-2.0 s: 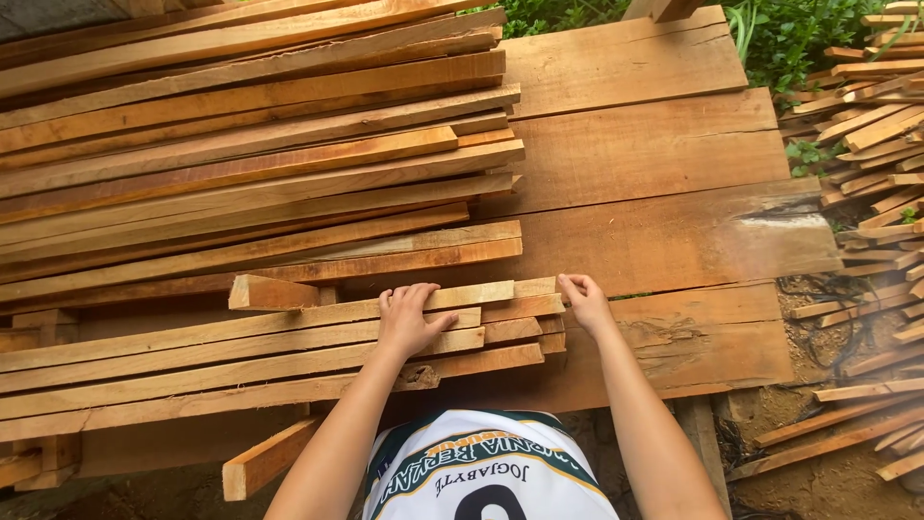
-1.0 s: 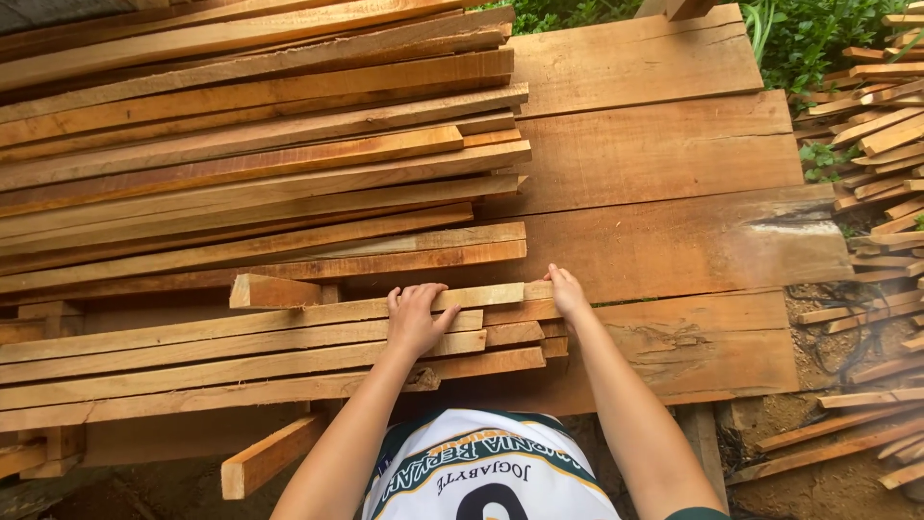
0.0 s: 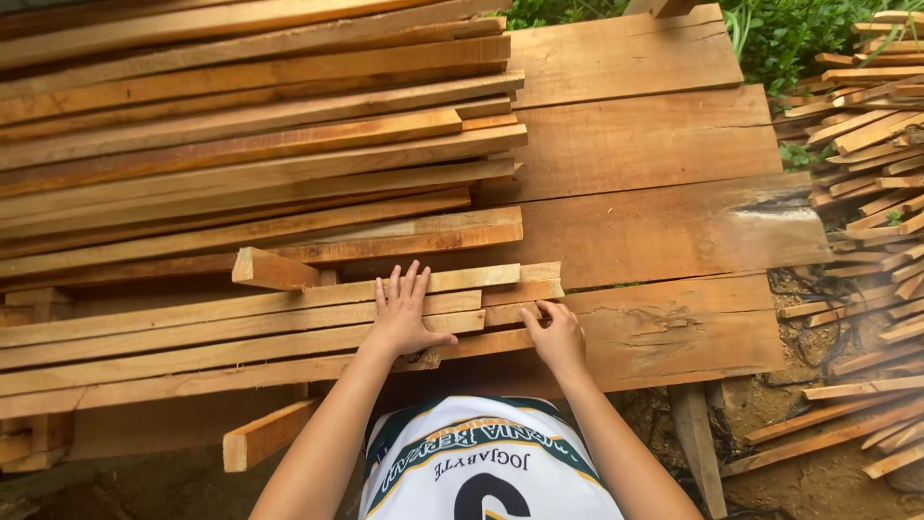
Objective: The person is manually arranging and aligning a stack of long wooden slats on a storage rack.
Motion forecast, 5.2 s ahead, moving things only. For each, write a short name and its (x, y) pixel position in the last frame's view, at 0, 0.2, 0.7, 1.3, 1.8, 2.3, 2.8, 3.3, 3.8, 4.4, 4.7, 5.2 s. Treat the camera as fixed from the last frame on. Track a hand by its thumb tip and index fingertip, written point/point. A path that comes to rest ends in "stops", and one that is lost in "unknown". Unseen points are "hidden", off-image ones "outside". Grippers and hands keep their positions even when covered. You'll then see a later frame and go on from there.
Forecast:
long yellowish wooden slat: (231, 351) (231, 351) (231, 351) (238, 356) (244, 353) stops
left hand: (453, 342)/(426, 270) (446, 343)/(425, 273) (448, 345)/(427, 273) (441, 347)/(427, 275) (443, 346)/(427, 274) (439, 349)/(427, 273) (435, 349)/(425, 274) stops
right hand: (521, 312)/(537, 306) (514, 317)/(535, 308) (516, 319)/(538, 311) (542, 310)/(567, 304) (558, 305)/(568, 301) (547, 316)/(562, 305) (529, 313)/(549, 305) (532, 322)/(550, 314) (535, 317)/(567, 305) (553, 309)/(565, 300) (554, 267)/(551, 276) (594, 295)/(587, 303)

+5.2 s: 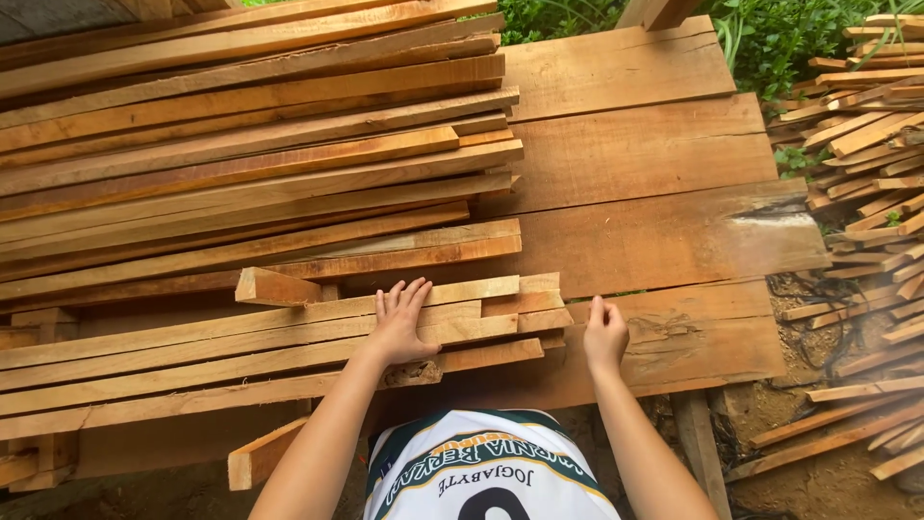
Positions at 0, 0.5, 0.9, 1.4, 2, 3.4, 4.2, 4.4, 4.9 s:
pale wooden slat with a dark bark end: (243, 324) (243, 324) (243, 324) (243, 324) (243, 324) (270, 315) stops
long tan wooden slat: (234, 344) (234, 344) (234, 344) (234, 344) (234, 344) (234, 344) (272, 338) stops
long yellowish wooden slat: (253, 363) (253, 363) (253, 363) (253, 363) (253, 363) (253, 363) (271, 361) stops
left hand: (438, 351)/(429, 284) (438, 350)/(428, 284) (439, 349)/(430, 284) (440, 348)/(430, 282) (443, 352)/(427, 283) (457, 297)/(449, 282) (427, 298)/(407, 281) stops
right hand: (595, 301)/(589, 309) (535, 339)/(555, 335) (542, 336)/(561, 332) (607, 294)/(591, 298) (539, 297)/(554, 271) (545, 262)/(538, 269) (475, 338)/(469, 303) (475, 345)/(462, 302) (526, 335)/(513, 293)

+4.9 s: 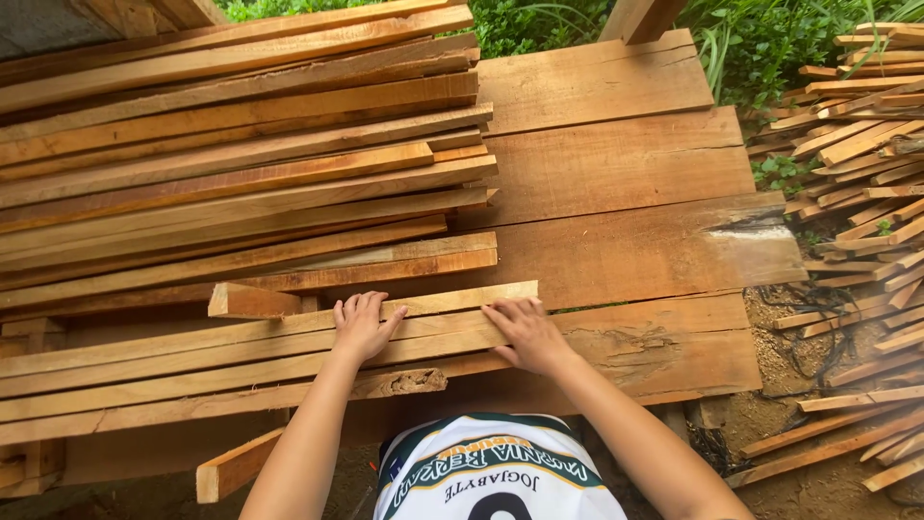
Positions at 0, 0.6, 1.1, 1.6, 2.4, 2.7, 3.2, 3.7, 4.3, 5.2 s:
left hand: (402, 305)/(385, 297) (406, 309)/(384, 295) (405, 311)/(384, 298) (415, 329)/(386, 294) (415, 328)/(386, 295) (415, 328)/(386, 295) (412, 330)/(385, 295) (415, 331)/(387, 301) (399, 326)/(380, 293) (276, 372)/(274, 333)
right hand: (499, 348)/(485, 307) (542, 252)/(549, 247) (535, 245)/(512, 273) (575, 267)/(560, 279) (539, 272)/(535, 291) (558, 264)/(533, 279) (545, 257)/(528, 262) (534, 263)/(530, 271) (435, 312)/(440, 301) (319, 359)/(345, 315)

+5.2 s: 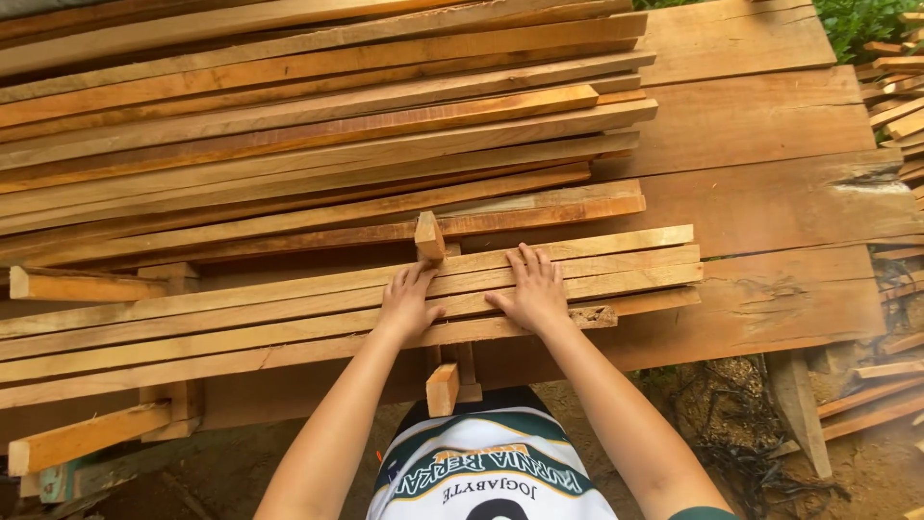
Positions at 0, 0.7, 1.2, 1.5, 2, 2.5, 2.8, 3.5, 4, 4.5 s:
wooden slat with a rough knotted end: (296, 354) (296, 354) (296, 354) (296, 354) (317, 355) (324, 350) (335, 345) stops
left hand: (441, 311)/(434, 274) (336, 324)/(333, 299) (285, 378)/(277, 309) (283, 376)/(278, 309) (272, 377)/(275, 309) (274, 375)/(275, 305) (273, 375)/(275, 307) (282, 373)/(276, 305) (282, 355)/(289, 309) (273, 366)/(283, 311)
right hand: (489, 296)/(510, 254) (373, 315)/(387, 283) (306, 380)/(296, 316) (303, 373)/(283, 330) (323, 364)/(318, 344) (316, 369)/(310, 344) (327, 363)/(322, 341) (314, 368)/(310, 307) (338, 361)/(315, 305) (326, 362)/(314, 298)

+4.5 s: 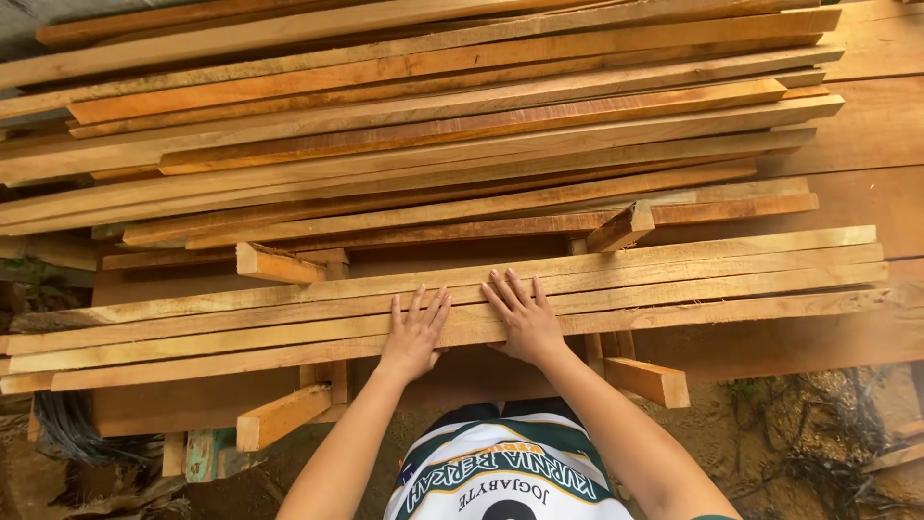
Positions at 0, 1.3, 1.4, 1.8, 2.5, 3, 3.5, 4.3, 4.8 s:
wooden slat with a rough knotted end: (459, 334) (459, 334) (459, 334) (515, 323) (577, 317) (626, 309) (570, 318) (456, 344) (456, 344)
left hand: (433, 353)/(448, 298) (595, 311)/(554, 267) (595, 308)/(552, 264) (713, 309)/(660, 257) (747, 316)/(732, 247) (749, 311)/(740, 249) (745, 312)/(733, 250) (640, 302)/(617, 260) (584, 327)/(559, 274)
right hand: (493, 350)/(484, 286) (655, 320)/(671, 263) (665, 311)/(674, 266) (821, 266)/(848, 261) (814, 285)/(815, 294) (889, 221)/(832, 237) (835, 220)/(801, 226) (677, 286)/(677, 258) (631, 315)/(646, 266)

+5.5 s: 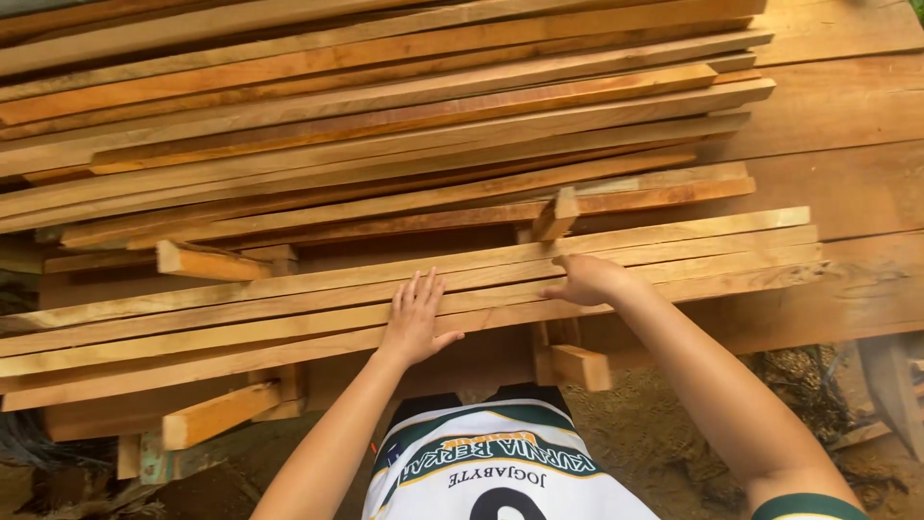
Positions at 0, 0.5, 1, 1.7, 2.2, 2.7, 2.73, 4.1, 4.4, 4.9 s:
pale wooden slat with a dark bark end: (397, 270) (397, 270) (397, 270) (401, 276) (395, 274) (378, 274) (378, 274) (402, 273) stops
left hand: (461, 338)/(443, 281) (354, 360)/(342, 299) (362, 354)/(362, 300) (368, 346)/(369, 296) (370, 349)/(371, 298) (373, 349)/(371, 300) (373, 349)/(371, 300) (394, 343)/(379, 342) (295, 402)/(311, 406) (111, 351)/(190, 348)
right hand: (541, 294)/(558, 264) (398, 357)/(390, 296) (418, 351)/(397, 290) (380, 295)/(403, 256) (382, 297)/(412, 265) (391, 350)/(379, 288) (392, 350)/(379, 288) (372, 289)/(403, 261) (351, 280)/(362, 260) (182, 335)/(183, 294)

